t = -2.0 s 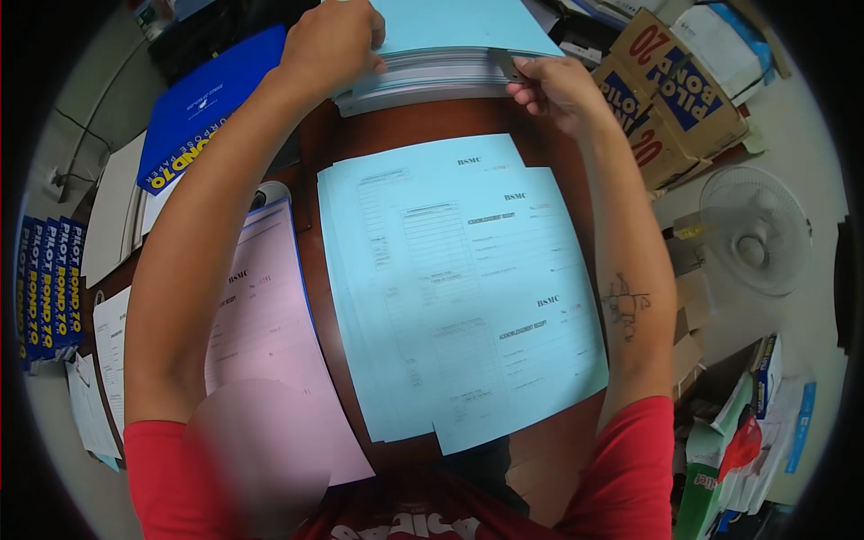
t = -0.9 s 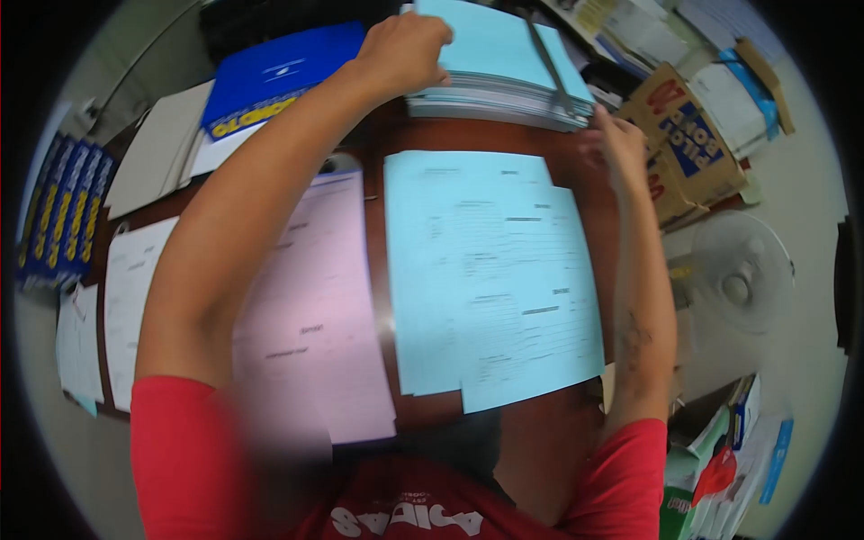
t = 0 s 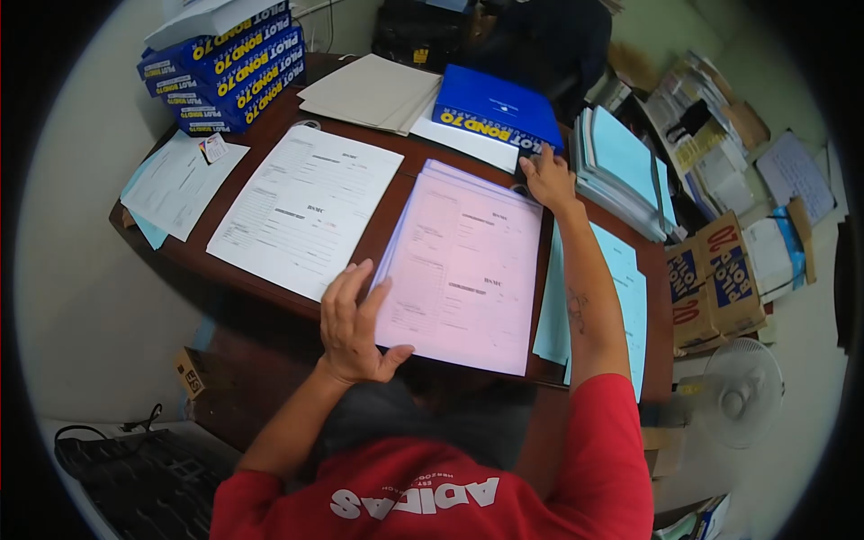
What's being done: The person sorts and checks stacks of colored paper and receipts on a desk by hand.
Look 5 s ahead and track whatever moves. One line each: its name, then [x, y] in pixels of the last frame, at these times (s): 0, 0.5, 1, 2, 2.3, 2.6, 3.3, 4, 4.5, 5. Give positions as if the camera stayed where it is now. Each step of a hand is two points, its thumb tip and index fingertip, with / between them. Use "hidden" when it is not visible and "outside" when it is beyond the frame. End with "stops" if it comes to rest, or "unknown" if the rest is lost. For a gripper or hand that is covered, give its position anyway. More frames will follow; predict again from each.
bunch of white, pink and blue receipt sheets: [308, 209] [308, 209] [308, 209] [308, 209] [321, 197] [444, 203] [605, 227] [611, 280] [505, 172] [348, 139]
left hand: [417, 347]/[384, 279] [372, 356]/[365, 302] [401, 401]/[423, 397] [276, 310]/[273, 281] [287, 261]/[306, 245] [432, 298]/[461, 293] [586, 308]/[632, 314] [621, 340]/[628, 337] [535, 94]/[581, 54] [302, 205]/[339, 195]
right hand: [522, 160]/[546, 144] [480, 299]/[481, 292] [445, 440]/[441, 420] [320, 307]/[327, 304] [473, 361]/[479, 309] [503, 378]/[503, 367] [611, 401]/[608, 391] [650, 363]/[661, 352] [595, 341]/[607, 315] [310, 318]/[317, 301]

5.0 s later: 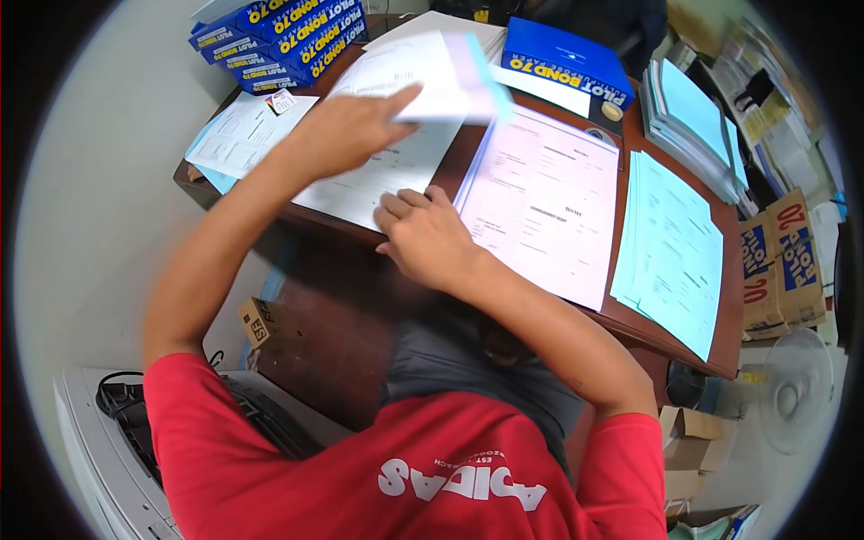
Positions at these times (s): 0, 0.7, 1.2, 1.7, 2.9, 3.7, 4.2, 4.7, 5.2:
bunch of white, pink and blue receipt sheets: [419, 81] [358, 118] [569, 149] [565, 188] [702, 237] [483, 88] [366, 143] [363, 130] [472, 61]
left hand: [377, 131]/[415, 122] [325, 156]/[349, 132] [498, 211]/[525, 206] [519, 246]/[532, 240] [719, 218]/[714, 208] [403, 118]/[382, 117] [326, 225]/[334, 204] [324, 188]/[341, 175] [401, 99]/[492, 72]
right hand: [384, 244]/[391, 228] [485, 174]/[494, 130] [580, 310]/[579, 298] [646, 308]/[677, 259] [744, 233]/[749, 223] [440, 181]/[445, 129] [398, 207]/[397, 204] [412, 195]/[425, 173] [573, 307]/[574, 290]

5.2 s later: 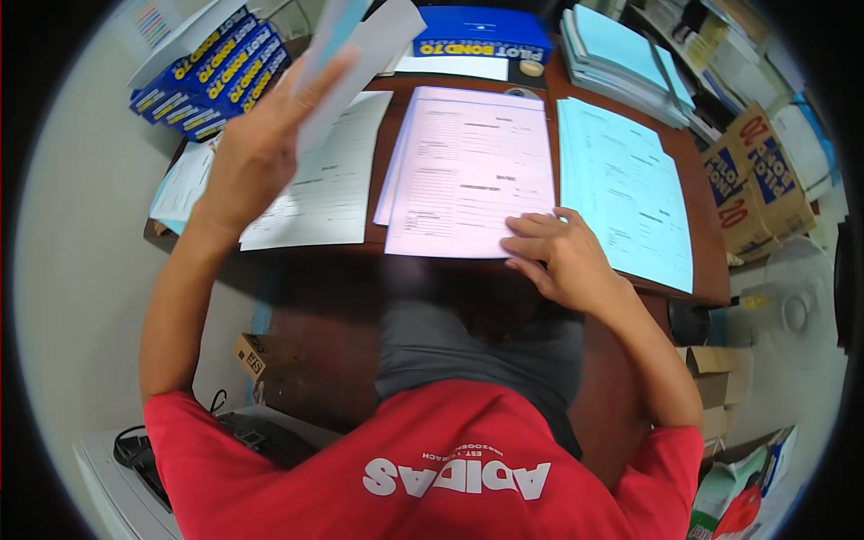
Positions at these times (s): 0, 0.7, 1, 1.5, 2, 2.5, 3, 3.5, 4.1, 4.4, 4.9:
bunch of white, pink and blue receipt sheets: [344, 61] [481, 160] [481, 163] [525, 97] [646, 157] [659, 89] [313, 158] [294, 112] [496, 167] [500, 160] [535, 91]
left hand: [290, 114]/[348, 65] [475, 245]/[491, 222] [473, 254]/[487, 229] [483, 128]/[503, 101] [647, 211]/[655, 199] [586, 77]/[707, 71] [283, 234]/[291, 230] [246, 174]/[267, 138] [482, 257]/[484, 221] [469, 249]/[480, 228] [506, 68]/[533, 45]
right hand: [517, 262]/[514, 244] [520, 245]/[517, 234] [558, 255]/[568, 194] [661, 286]/[663, 263] [682, 242]/[678, 236] [571, 113]/[576, 90] [355, 243]/[367, 241] [480, 241]/[475, 200] [534, 249]/[531, 249] [588, 268]/[597, 210] [650, 290]/[652, 265]

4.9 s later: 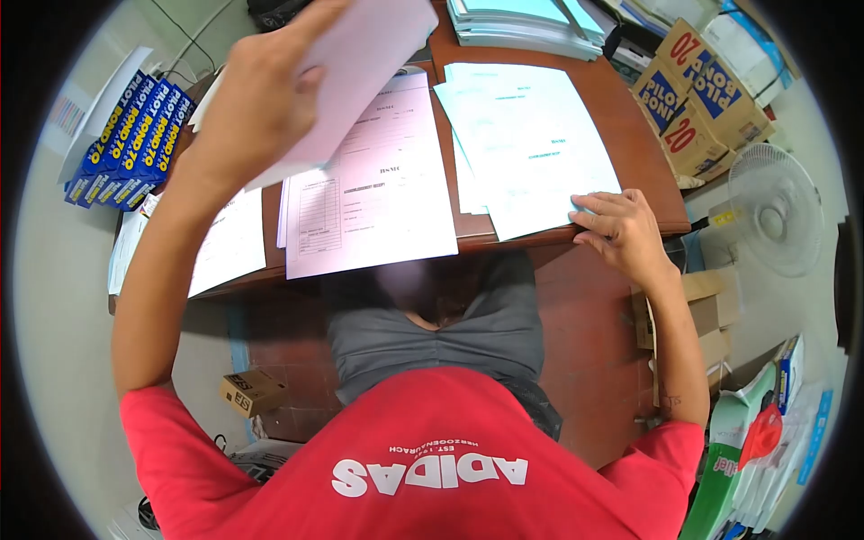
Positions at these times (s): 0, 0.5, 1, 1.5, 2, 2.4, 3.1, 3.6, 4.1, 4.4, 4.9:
bunch of white, pink and blue receipt sheets: [354, 74] [528, 120] [489, 32] [195, 211] [176, 164] [352, 151] [365, 119] [537, 75] [550, 49] [251, 78] [196, 203]
left hand: [314, 66]/[339, 29] [542, 196]/[548, 183] [366, 64]/[389, 64] [197, 288]/[196, 284] [158, 224]/[165, 176] [337, 233]/[347, 214] [303, 166]/[349, 113] [498, 146]/[502, 146] [511, 51]/[594, 38] [183, 133]/[197, 115] [190, 285]/[194, 281]
right hand: [583, 238]/[578, 210] [587, 200]/[581, 188] [449, 62]/[451, 42] [258, 269]/[268, 264] [397, 256]/[384, 228] [412, 236]/[411, 224] [573, 233]/[572, 210] [585, 211]/[588, 208] [546, 145]/[547, 120] [297, 107]/[282, 80] [243, 267]/[247, 264]

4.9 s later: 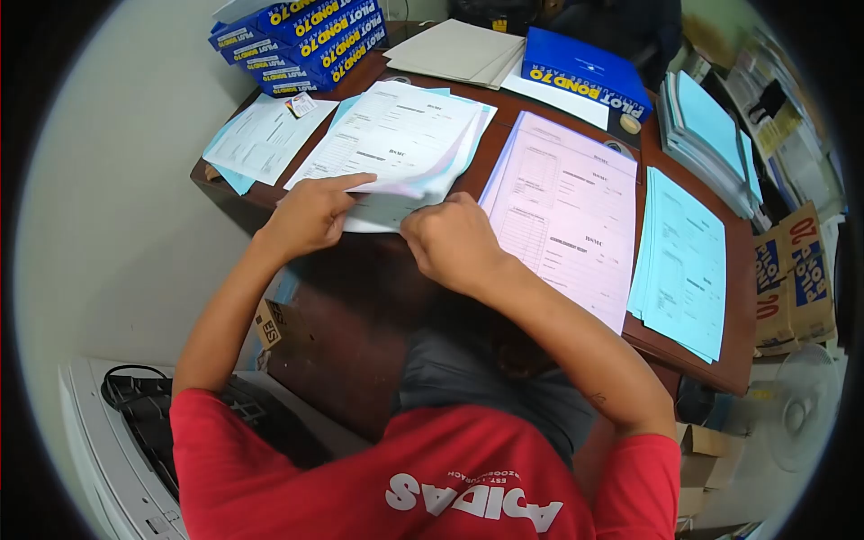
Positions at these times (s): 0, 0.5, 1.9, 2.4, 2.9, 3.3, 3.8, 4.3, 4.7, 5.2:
bunch of white, pink and blue receipt sheets: [396, 142] [407, 142] [709, 188] [707, 268] [802, 214] [440, 137] [399, 157] [419, 111] [600, 209] [617, 171]
left hand: [333, 214]/[340, 213] [354, 212]/[367, 203] [682, 168]/[750, 160] [690, 341]/[691, 328] [759, 232]/[808, 239] [364, 161]/[383, 147] [343, 247]/[337, 227] [351, 146]/[384, 125] [536, 251]/[557, 234] [610, 139]/[633, 132]
right hand: [414, 237]/[418, 236] [419, 241]/[440, 202] [694, 370]/[700, 357] [721, 344]/[724, 336] [703, 269]/[708, 244] [426, 254]/[421, 222] [420, 249]/[426, 247] [570, 299]/[586, 263] [596, 306]/[595, 298] [688, 370]/[699, 348]

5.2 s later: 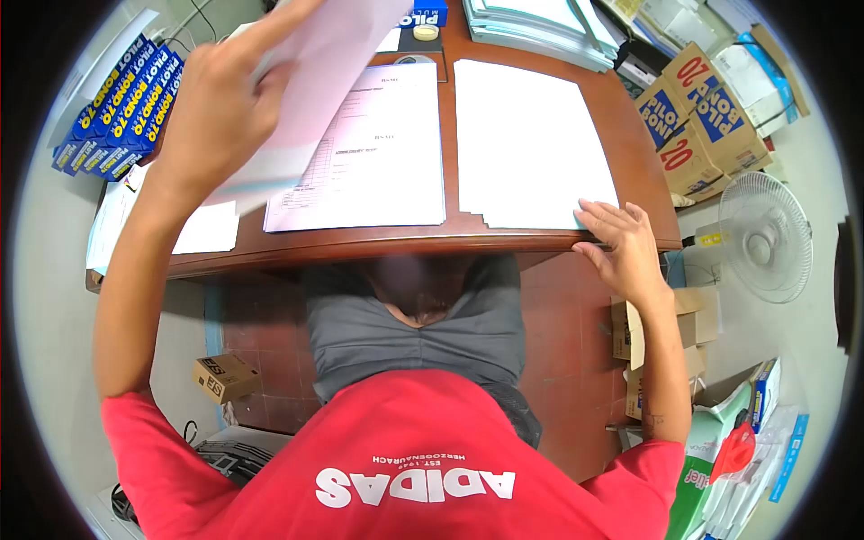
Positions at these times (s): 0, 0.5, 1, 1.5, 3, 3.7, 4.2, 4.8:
bunch of white, pink and blue receipt sheets: [313, 88] [552, 137] [583, 92] [252, 57] [283, 111] [346, 94] [538, 109] [586, 124]
left hand: [284, 67]/[311, 42] [548, 183]/[547, 179] [566, 93]/[564, 80] unknown
right hand: [582, 246]/[583, 217] [589, 238]/[592, 231] [643, 144]/[661, 126] [413, 162]/[415, 130] [414, 242]/[408, 228] [555, 224]/[557, 175] [581, 242]/[581, 233] [632, 168]/[646, 160]

